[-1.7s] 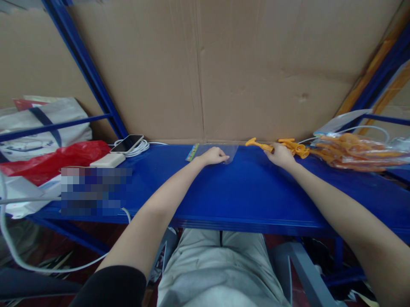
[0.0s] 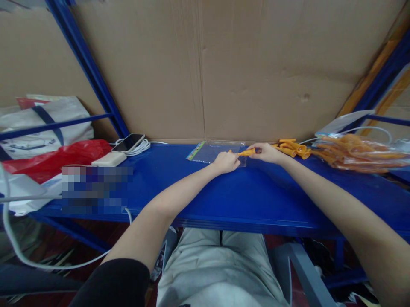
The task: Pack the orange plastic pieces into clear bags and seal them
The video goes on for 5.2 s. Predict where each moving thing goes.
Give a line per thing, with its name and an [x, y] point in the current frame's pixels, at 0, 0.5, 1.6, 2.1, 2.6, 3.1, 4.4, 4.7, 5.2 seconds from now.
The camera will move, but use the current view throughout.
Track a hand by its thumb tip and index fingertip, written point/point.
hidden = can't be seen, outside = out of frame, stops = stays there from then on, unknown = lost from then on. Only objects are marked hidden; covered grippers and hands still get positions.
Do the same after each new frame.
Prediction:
clear plastic bag with colorful header: [217, 153] [217, 153] [226, 152] [226, 153] [226, 155] [221, 154] [219, 155] [218, 155] [222, 155]
orange plastic piece: [242, 153] [232, 155] hidden [212, 159] [214, 160] [209, 159] stops
orange plastic piece: hidden hidden hidden hidden hidden hidden [245, 155] [250, 154] [235, 158]
left hand: [237, 160]/[234, 160] [196, 147]/[187, 147] [200, 155]/[199, 157] [203, 150]/[202, 151] [214, 154]/[216, 155] [206, 153]/[207, 155] [204, 153]/[205, 152] stops
right hand: [248, 155]/[245, 151] [238, 158]/[236, 156] unknown

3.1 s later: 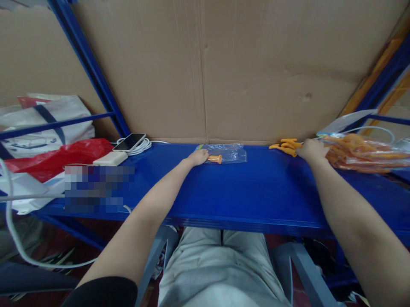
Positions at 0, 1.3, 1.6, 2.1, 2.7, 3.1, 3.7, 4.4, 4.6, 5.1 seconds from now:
clear plastic bag with colorful header: [222, 153] [221, 154] [220, 154] [223, 155] [229, 158] [232, 159] [233, 159] [219, 152] stops
orange plastic piece: [211, 159] [211, 159] [211, 159] [211, 159] [216, 162] [221, 164] [222, 164] [209, 157] stops
orange plastic piece: hidden [247, 154] [252, 154] [236, 157] [240, 156] [233, 154] [226, 152] [210, 148] stops
left hand: [207, 152]/[209, 154] [206, 152]/[207, 152] [206, 153]/[206, 151] [207, 153]/[208, 150] [214, 155]/[215, 150] [220, 157]/[218, 146] [221, 156]/[220, 151] [205, 151]/[204, 148] stops
right hand: [297, 147]/[298, 142] [257, 155]/[252, 149] [257, 153]/[256, 149] [240, 162]/[238, 159] [242, 159]/[241, 156] [239, 158]/[237, 153] [237, 159]/[234, 150] [286, 148]/[288, 145] [286, 154]/[284, 149] [272, 149]/[276, 152]

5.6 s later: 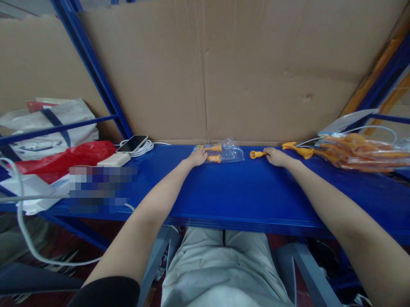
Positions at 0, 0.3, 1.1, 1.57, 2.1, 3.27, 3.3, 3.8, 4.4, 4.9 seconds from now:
clear plastic bag with colorful header: [220, 153] [220, 154] [223, 156] [224, 159] [227, 160] stops
orange plastic piece: [211, 159] [211, 159] [212, 162] [212, 164] [217, 165] [219, 166] stops
orange plastic piece: [211, 148] [211, 148] [213, 151] [215, 154] [220, 156] [221, 157] [221, 157] [221, 157] [222, 157] hidden
orange plastic piece: [263, 153] [263, 154] [248, 155] [242, 152] [242, 155] [232, 153] stops
left hand: [207, 152]/[205, 149] [207, 153]/[206, 150] [209, 151]/[210, 151] [210, 151]/[212, 154] [217, 152]/[218, 151] [218, 150]/[219, 146] [218, 150]/[219, 146] [212, 143]/[214, 143] [219, 148]/[220, 151] [223, 159]/[223, 162]
right hand: [267, 156]/[261, 151] [269, 156]/[266, 155] [256, 154]/[254, 152] [250, 156]/[250, 153] [249, 157]/[250, 155] [239, 154]/[243, 153] [239, 154]/[243, 153] [238, 159]/[234, 154] [238, 161]/[234, 152] [235, 161]/[235, 162]

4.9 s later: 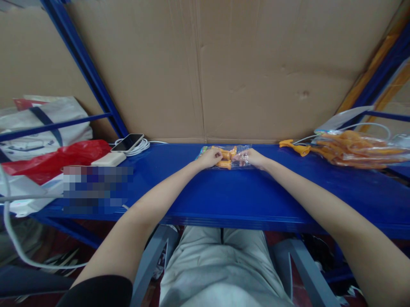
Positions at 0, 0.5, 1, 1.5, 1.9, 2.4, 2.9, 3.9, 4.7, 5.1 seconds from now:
clear plastic bag with colorful header: [225, 158] [225, 155] [223, 152] [220, 150] [220, 150] [219, 150] [220, 151] [226, 154] [224, 154] [223, 153]
orange plastic piece: [219, 164] [220, 160] [216, 157] [213, 156] [213, 156] [213, 156] [213, 156] [222, 159] stops
orange plastic piece: [226, 153] [226, 149] [221, 146] [218, 145] [218, 145] [218, 145] [218, 145] hidden hidden hidden
orange plastic piece: hidden hidden hidden [280, 151] [261, 155] [259, 156] [262, 154] [246, 152] [234, 153] [227, 154]
left hand: [220, 157]/[221, 160] [221, 154]/[224, 155] [215, 151]/[217, 151] [211, 150]/[214, 149] [211, 150]/[213, 149] [211, 150]/[214, 149] [213, 151]/[215, 150] [221, 155]/[222, 150] stops
right hand: [232, 159]/[232, 161] [240, 152]/[236, 147] [292, 145]/[298, 139] [272, 147]/[275, 152] [266, 149]/[260, 147] [267, 157]/[263, 157] [270, 155]/[266, 155] [254, 152]/[250, 152] [241, 155]/[240, 154] [241, 158]/[234, 156]

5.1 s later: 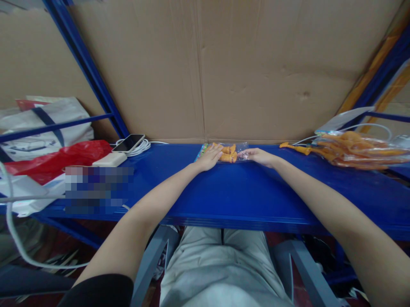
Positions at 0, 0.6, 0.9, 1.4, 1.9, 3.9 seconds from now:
orange plastic piece: [296, 148] [293, 147] [279, 152] [279, 153] [275, 152] [246, 152]
left hand: [221, 152]/[223, 148] [216, 151]/[217, 146] [213, 151]/[213, 146] [214, 151]/[214, 147] [213, 151]/[214, 147] [218, 140]/[229, 151]
right hand: [241, 158]/[235, 157] [291, 149]/[297, 146] [281, 139]/[278, 144] [279, 155]/[276, 151] [275, 156]/[279, 157] [253, 155]/[249, 153]

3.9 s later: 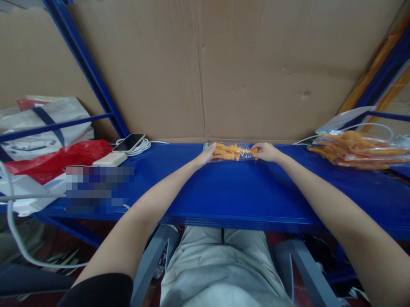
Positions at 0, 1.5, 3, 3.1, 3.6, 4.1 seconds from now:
clear plastic bag with colorful header: [230, 153] [231, 155] [228, 158] [230, 159] [234, 164] [226, 167]
orange plastic piece: [246, 152] [236, 153] hidden hidden hidden hidden
left hand: [218, 140]/[230, 150] [221, 144]/[226, 145] [220, 146]/[221, 153] [218, 145]/[220, 150] [216, 149]/[217, 149] [213, 150]/[212, 148]
right hand: [253, 155]/[250, 152] [240, 155]/[246, 156] [248, 149]/[250, 151] [253, 146]/[255, 147] [247, 150]/[249, 154] [242, 152]/[245, 150]

